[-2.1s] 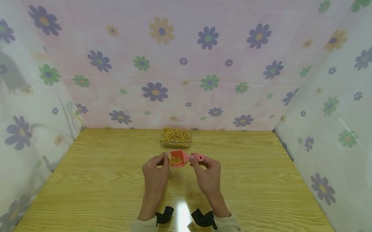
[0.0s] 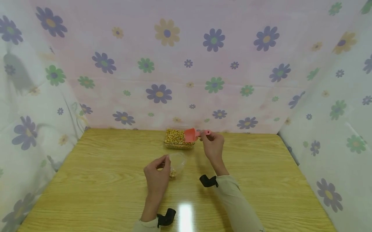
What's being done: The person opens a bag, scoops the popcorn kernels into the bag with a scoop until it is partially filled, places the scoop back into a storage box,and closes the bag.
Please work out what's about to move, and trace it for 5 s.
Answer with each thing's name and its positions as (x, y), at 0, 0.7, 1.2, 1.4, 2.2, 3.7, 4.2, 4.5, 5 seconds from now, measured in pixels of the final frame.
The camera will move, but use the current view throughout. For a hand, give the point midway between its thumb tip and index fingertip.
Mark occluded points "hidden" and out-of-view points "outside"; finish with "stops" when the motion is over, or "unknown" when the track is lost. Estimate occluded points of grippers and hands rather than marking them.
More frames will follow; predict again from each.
pink plastic scoop: (194, 135) (189, 137) (188, 138) (188, 138) (188, 134) (186, 148) (188, 158) (188, 160) (187, 161)
small clear plastic bag: (176, 166) (175, 165) (175, 165) (174, 165) (174, 165) (174, 167) (174, 171) stops
right hand: (197, 133) (193, 137) (193, 137) (193, 137) (197, 137) (200, 151) (201, 159) stops

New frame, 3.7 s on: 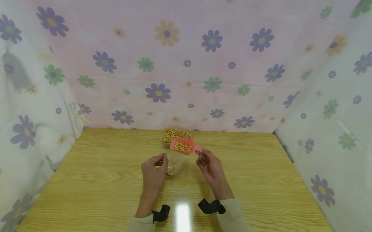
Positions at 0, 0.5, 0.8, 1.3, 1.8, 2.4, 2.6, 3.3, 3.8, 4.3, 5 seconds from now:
pink plastic scoop: (185, 146) (187, 156) (187, 158) (186, 159) (186, 159) (186, 159) (186, 160) (186, 163) (190, 160) (199, 148) (191, 137)
right hand: (199, 149) (199, 157) (199, 157) (197, 157) (196, 158) (195, 158) (194, 158) (187, 166) (193, 161) (203, 149) (193, 137)

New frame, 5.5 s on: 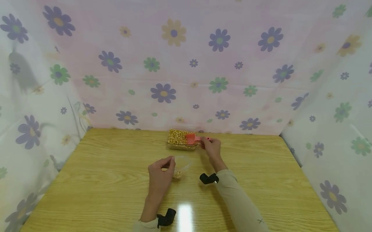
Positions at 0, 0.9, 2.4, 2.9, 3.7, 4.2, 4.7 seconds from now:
pink plastic scoop: (193, 139) (189, 135) (187, 155) (187, 158) (189, 161) stops
right hand: (196, 139) (199, 139) (201, 157) (200, 159) (200, 160) (199, 160) (197, 160)

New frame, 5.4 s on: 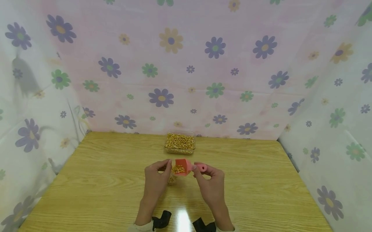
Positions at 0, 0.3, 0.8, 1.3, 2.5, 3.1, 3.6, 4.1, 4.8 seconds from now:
pink plastic scoop: (185, 167) (187, 168) (188, 167) (192, 162) (191, 143) (188, 144) (187, 142) (187, 144) (186, 158)
right hand: (188, 166) (187, 171) (188, 171) (196, 164) (192, 142) (194, 144) (195, 144) (198, 147) (199, 161)

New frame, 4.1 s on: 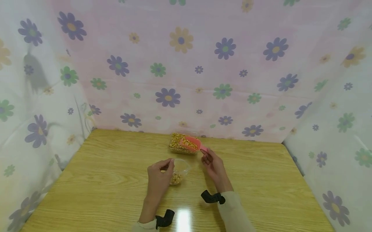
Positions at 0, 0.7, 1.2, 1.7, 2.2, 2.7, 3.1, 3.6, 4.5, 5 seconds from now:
pink plastic scoop: (192, 144) (192, 158) (191, 166) (191, 169) (192, 168) (192, 167) (190, 166) (189, 167) (203, 145) (197, 144)
right hand: (204, 148) (204, 162) (205, 168) (203, 169) (203, 167) (200, 165) (194, 164) (191, 165) (205, 150) (200, 147)

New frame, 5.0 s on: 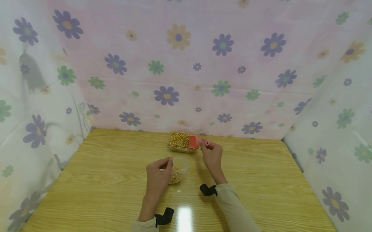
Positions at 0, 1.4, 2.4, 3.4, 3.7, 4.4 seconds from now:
pink plastic scoop: (196, 142) (189, 142) (191, 140) (195, 150) (198, 152) (196, 156)
right hand: (199, 145) (195, 142) (201, 145) (208, 156) (211, 158) (212, 158)

